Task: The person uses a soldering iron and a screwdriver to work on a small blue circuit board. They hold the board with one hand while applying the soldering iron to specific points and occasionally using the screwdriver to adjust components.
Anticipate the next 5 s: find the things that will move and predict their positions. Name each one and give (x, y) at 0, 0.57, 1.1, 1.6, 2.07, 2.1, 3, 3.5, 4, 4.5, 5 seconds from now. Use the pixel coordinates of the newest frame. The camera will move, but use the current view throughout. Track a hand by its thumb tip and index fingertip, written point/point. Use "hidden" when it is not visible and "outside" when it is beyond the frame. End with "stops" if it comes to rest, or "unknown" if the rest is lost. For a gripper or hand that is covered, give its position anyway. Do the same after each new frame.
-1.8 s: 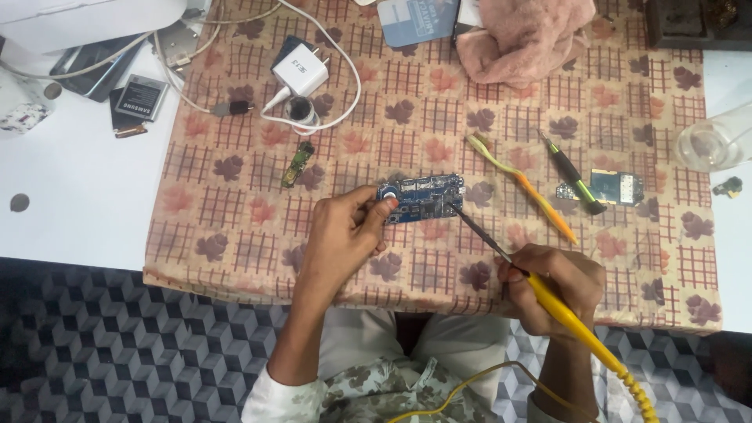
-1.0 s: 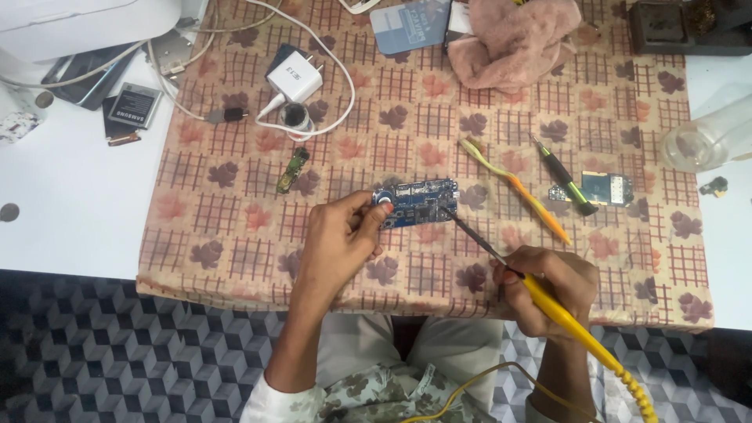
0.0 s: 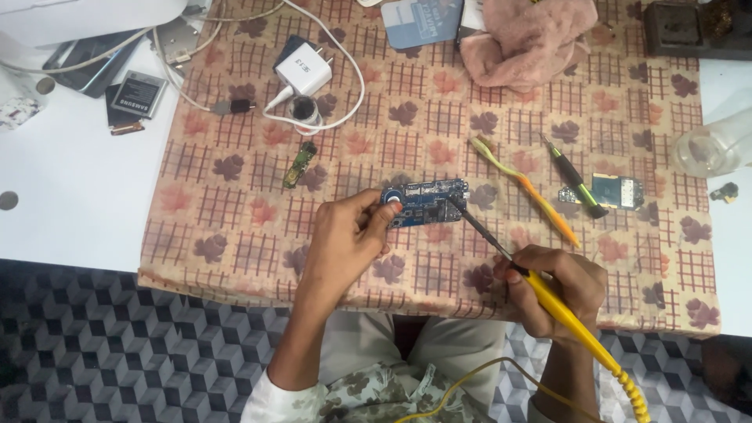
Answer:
right hand: (517, 264)/(522, 262) (518, 265)/(525, 265) (518, 262)/(524, 265) (512, 271)/(524, 264) (499, 273)/(515, 269) (499, 273)/(515, 270) (506, 268)/(517, 264) (507, 268)/(517, 264) (515, 266)/(523, 264) (505, 268)/(522, 260) (505, 268)/(519, 261)

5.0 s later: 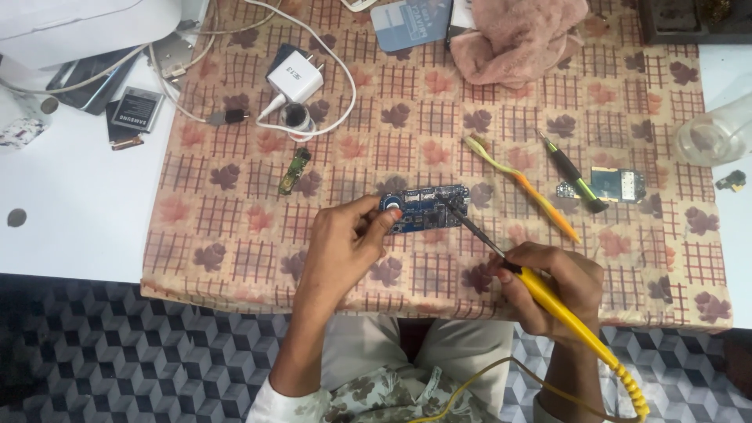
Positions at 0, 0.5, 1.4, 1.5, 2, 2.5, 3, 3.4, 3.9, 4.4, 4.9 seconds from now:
yellow soldering iron: (539, 291) (543, 295) (551, 295) (551, 295) (556, 296) (552, 293) (553, 293) (540, 295) (543, 292) (549, 291) (542, 296)
right hand: (503, 266)/(517, 259) (506, 268)/(518, 265) (519, 260)/(527, 262) (517, 263)/(527, 263) (526, 258)/(530, 259) (522, 259)/(527, 259) (523, 257)/(530, 256) (502, 267)/(516, 262) (508, 260)/(517, 258) (517, 257)/(524, 257) (505, 263)/(515, 261)

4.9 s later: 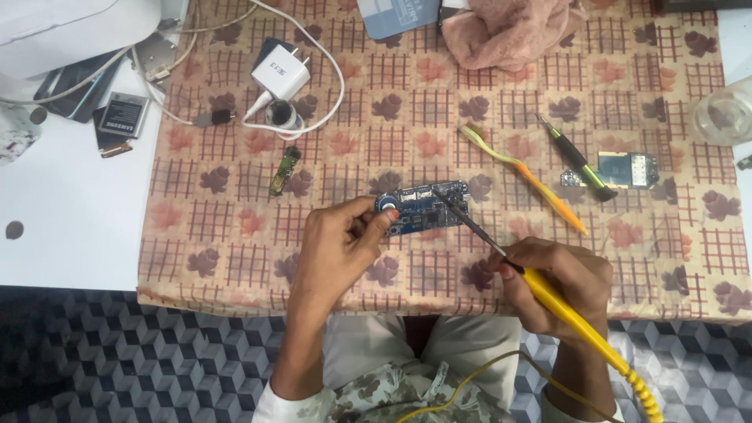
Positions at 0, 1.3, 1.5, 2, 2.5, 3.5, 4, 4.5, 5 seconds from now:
small blue circuit board: (423, 208) (421, 207) (420, 208) (421, 207) (420, 208) (421, 207) (421, 207) (409, 216) (405, 223)
yellow soldering iron: (544, 294) (545, 296) (542, 297) (546, 295) (551, 295) (547, 296) (544, 296) (563, 294) (573, 287)
left hand: (391, 217)/(390, 216) (389, 216)/(389, 214) (389, 217)/(388, 214) (389, 217)/(389, 216) (390, 218)/(389, 216) (389, 220)/(390, 218) (390, 219)/(389, 218) (379, 214)/(376, 224) (372, 212)/(379, 196)
right hand: (504, 259)/(515, 257) (509, 259)/(519, 260) (505, 264)/(516, 264) (512, 261)/(518, 263) (517, 258)/(527, 258) (509, 261)/(520, 262) (508, 263)/(519, 263) (532, 268)/(537, 256) (543, 253)/(539, 258)

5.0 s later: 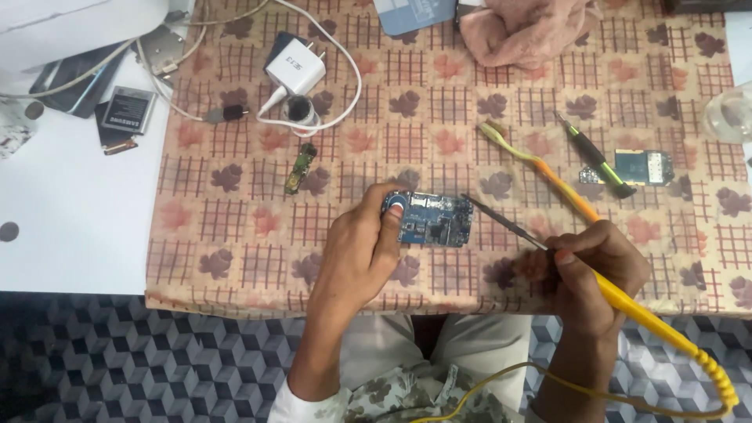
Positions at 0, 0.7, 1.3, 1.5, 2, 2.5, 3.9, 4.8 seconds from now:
small blue circuit board: (428, 219) (428, 230) (427, 228) (426, 230) (426, 228) (428, 230) (403, 173) (403, 178)
left hand: (394, 207)/(400, 192) (420, 216)/(409, 199) (418, 216)/(410, 202) (419, 214)/(410, 198) (420, 212)/(410, 199) (420, 214)/(408, 199) (378, 206)/(387, 168) (367, 211)/(388, 183)
right hand: (569, 250)/(563, 255) (554, 247)/(560, 255) (549, 243)/(556, 259) (556, 242)/(560, 255) (555, 244)/(559, 255) (558, 246)/(561, 259) (581, 243)/(574, 252) (582, 246)/(575, 258)

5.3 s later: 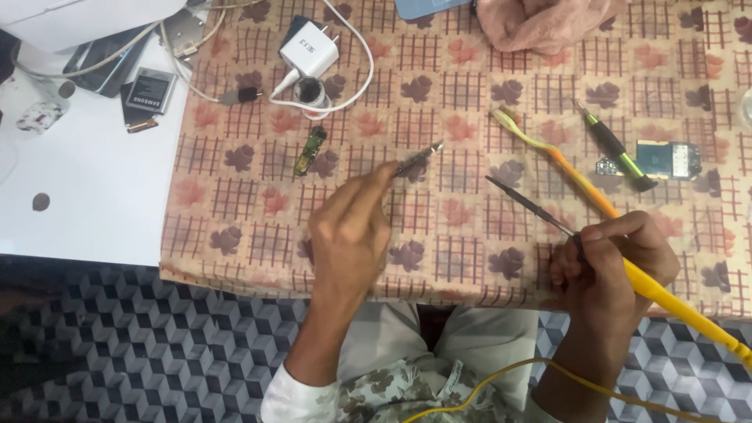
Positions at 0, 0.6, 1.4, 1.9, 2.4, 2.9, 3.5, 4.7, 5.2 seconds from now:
small blue circuit board: (409, 163) (421, 160) (425, 164) (426, 172) (431, 188) (440, 205) (435, 196) stops
yellow soldering iron: (625, 273) (628, 275) (628, 277) (632, 275) (632, 281) (599, 277) (596, 273) (578, 282) (568, 282)
left hand: (372, 198)/(388, 167) (375, 191)/(396, 157) (383, 208)/(405, 165) (399, 188)/(399, 175) (411, 199)/(402, 176) (422, 209)/(405, 149) (421, 217)/(408, 166) (405, 198)/(404, 183) (407, 200)/(404, 183)
right hand: (598, 234)/(590, 245) (602, 234)/(596, 251) (603, 235)/(594, 250) (610, 239)/(601, 251) (610, 236)/(607, 252) (559, 260)/(557, 243) (545, 252)/(556, 239) (530, 263)/(545, 249) (522, 260)/(541, 250)

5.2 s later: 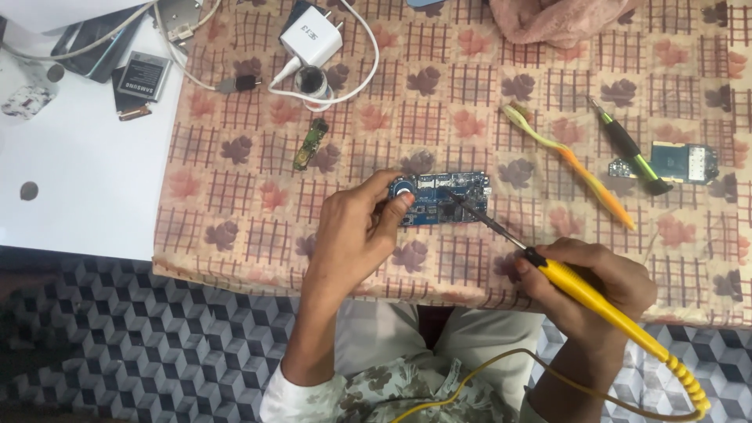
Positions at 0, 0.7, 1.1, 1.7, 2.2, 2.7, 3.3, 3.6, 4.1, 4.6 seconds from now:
small blue circuit board: (439, 197) (439, 201) (441, 206) (440, 222) (442, 222) (442, 223) (440, 221) (440, 227) stops
yellow soldering iron: (571, 286) (604, 305) (683, 240) (612, 292) (607, 194) (553, 198) stops
black and green screwdriver: (629, 150) (629, 150) (629, 150) (577, 220) (603, 134) (674, 95) (573, 299) (514, 290) (490, 290) (460, 286)
orange and yellow toothbrush: (572, 161) (572, 161) (572, 161) (572, 161) (578, 151) (606, 149) stops
left hand: (407, 198)/(404, 179) (414, 199)/(409, 182) (419, 204)/(408, 186) (418, 219)/(417, 194) (432, 239)/(418, 201) (438, 254)/(419, 204) (434, 253)/(424, 199) (432, 251)/(424, 204) (431, 248)/(431, 208) (434, 249)/(434, 213)
right hand: (525, 264)/(545, 254) (562, 270)/(569, 275) (638, 194)/(653, 187) (584, 248)/(586, 233) (576, 187)/(599, 114) (671, 112)/(659, 92) (538, 297)/(542, 287) (499, 266)/(512, 269) (467, 260)/(479, 262) (433, 285)/(449, 260)

